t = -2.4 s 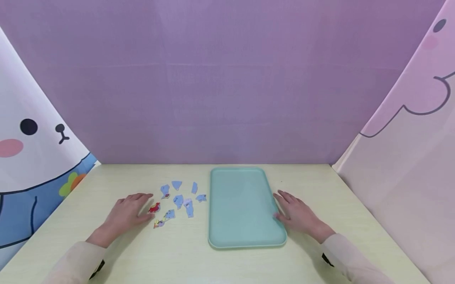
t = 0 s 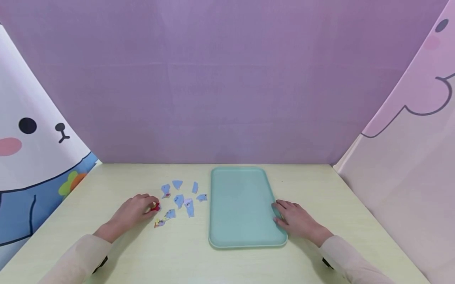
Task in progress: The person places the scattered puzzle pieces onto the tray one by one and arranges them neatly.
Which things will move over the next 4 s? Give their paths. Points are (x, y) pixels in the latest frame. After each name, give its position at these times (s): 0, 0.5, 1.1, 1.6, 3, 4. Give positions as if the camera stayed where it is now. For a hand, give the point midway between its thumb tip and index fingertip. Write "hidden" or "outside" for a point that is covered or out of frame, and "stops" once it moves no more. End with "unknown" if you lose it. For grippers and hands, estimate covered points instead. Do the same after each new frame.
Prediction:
red patterned puzzle piece: (156, 207) (156, 205) (165, 201) (179, 199) (210, 188) (218, 180)
left hand: (155, 209) (156, 206) (166, 203) (180, 201) (212, 189) (219, 181)

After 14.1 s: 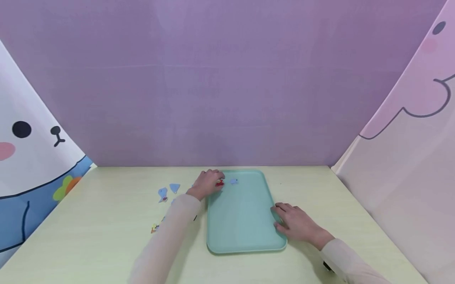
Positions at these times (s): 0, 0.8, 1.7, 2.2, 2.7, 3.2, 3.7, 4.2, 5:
left hand: (222, 184) (204, 190) (193, 192) stops

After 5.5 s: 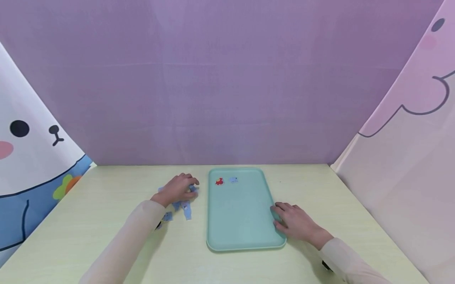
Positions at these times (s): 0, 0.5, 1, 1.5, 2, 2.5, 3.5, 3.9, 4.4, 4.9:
narrow plain blue puzzle piece: (193, 189) (206, 187) (218, 188) (232, 187) (243, 185) (248, 182) stops
left hand: (196, 190) (208, 190) (221, 190) (234, 189) (246, 187) (251, 184) (253, 183) (252, 183) (253, 181) (251, 177)

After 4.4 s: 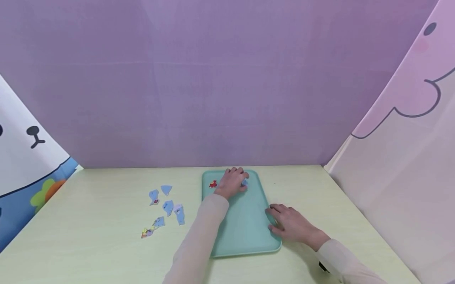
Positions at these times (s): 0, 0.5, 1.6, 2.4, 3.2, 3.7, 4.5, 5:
left hand: (247, 183) (245, 180) (243, 184) (240, 183) (224, 186) (207, 194) (182, 209) (181, 216)

